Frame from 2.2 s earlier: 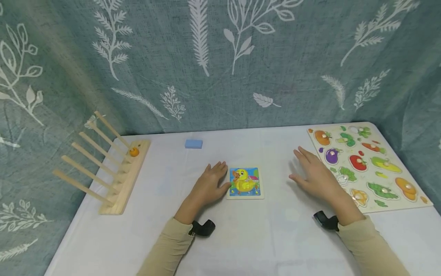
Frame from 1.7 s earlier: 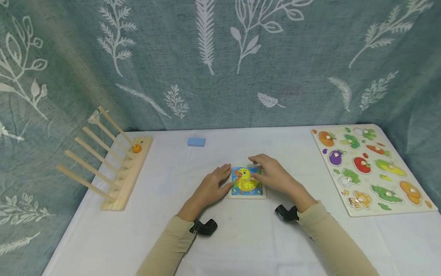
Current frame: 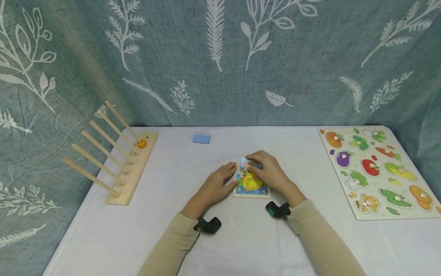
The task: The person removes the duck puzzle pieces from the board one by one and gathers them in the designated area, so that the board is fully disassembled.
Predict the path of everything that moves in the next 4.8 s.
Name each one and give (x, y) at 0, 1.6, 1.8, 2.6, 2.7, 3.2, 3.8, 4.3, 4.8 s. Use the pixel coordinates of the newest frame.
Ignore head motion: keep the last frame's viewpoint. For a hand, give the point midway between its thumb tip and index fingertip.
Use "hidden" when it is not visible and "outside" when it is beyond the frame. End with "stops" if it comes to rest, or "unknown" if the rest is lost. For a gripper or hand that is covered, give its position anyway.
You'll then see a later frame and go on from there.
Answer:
blue puzzle piece with orange beak: (246, 164) (275, 150) stops
right hand: (237, 161) (267, 147) (267, 146) (241, 161) (239, 164) (237, 170) (237, 172) (237, 172) (239, 169)

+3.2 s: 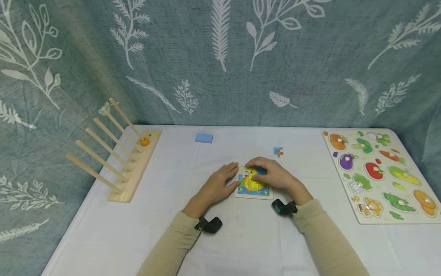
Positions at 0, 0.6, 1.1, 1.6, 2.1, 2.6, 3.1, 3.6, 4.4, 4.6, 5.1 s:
puzzle piece with yellow duck head: (252, 172) (251, 173) (252, 172) (253, 171) (254, 170) (270, 158) (293, 151) stops
right hand: (239, 171) (239, 172) (239, 172) (241, 169) (243, 168) (260, 156) (282, 149) (283, 150) (269, 154) (262, 158) (251, 168)

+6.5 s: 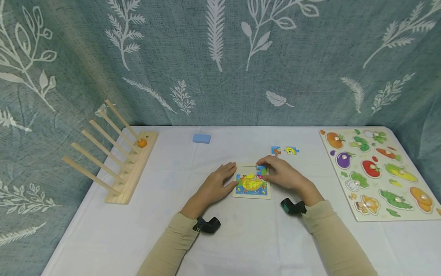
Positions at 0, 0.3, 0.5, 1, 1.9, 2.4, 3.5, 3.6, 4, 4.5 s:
blue and green corner puzzle piece: (262, 170) (261, 171) (261, 171) (266, 165) (305, 153) stops
right hand: (249, 170) (249, 170) (249, 169) (256, 163) (293, 151) (295, 149) (280, 155) (274, 157) (243, 168) (232, 177)

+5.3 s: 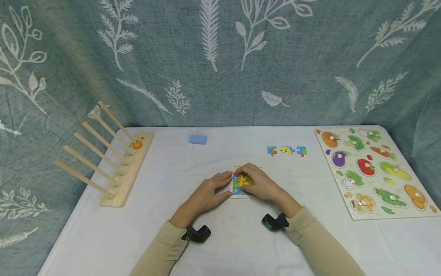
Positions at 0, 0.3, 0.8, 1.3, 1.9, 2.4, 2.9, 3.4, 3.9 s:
blue puzzle piece with duck chest: (238, 180) (238, 180) (238, 179) (238, 179) (239, 178) (252, 167) (274, 160) stops
right hand: (228, 179) (228, 179) (228, 177) (228, 178) (229, 177) (241, 165) (263, 158) stops

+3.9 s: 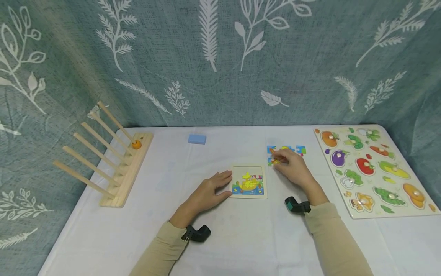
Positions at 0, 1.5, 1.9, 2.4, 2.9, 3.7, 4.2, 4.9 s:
yellow duck body puzzle piece: (247, 181) (247, 181) (248, 180) (247, 178) (247, 178) (253, 172) (285, 162) (288, 163)
right hand: (262, 158) (237, 177) (237, 177) (237, 176) (238, 175) (244, 168) (276, 160) (279, 160)

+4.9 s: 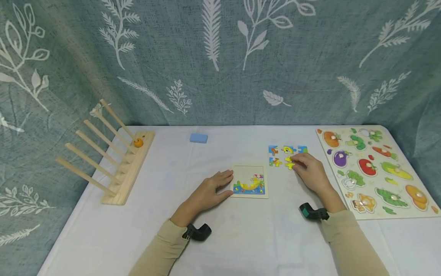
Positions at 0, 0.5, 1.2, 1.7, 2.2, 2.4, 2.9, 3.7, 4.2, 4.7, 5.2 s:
puzzle piece with duck tail: (258, 179) (258, 179) (258, 179) (259, 179) (258, 180) (258, 180) (258, 180) (275, 167) (303, 162) stops
right hand: (281, 160) (279, 158) (256, 169) (246, 176) (246, 179) (246, 179) (246, 178) (264, 165) (292, 159) (293, 161) (296, 158)

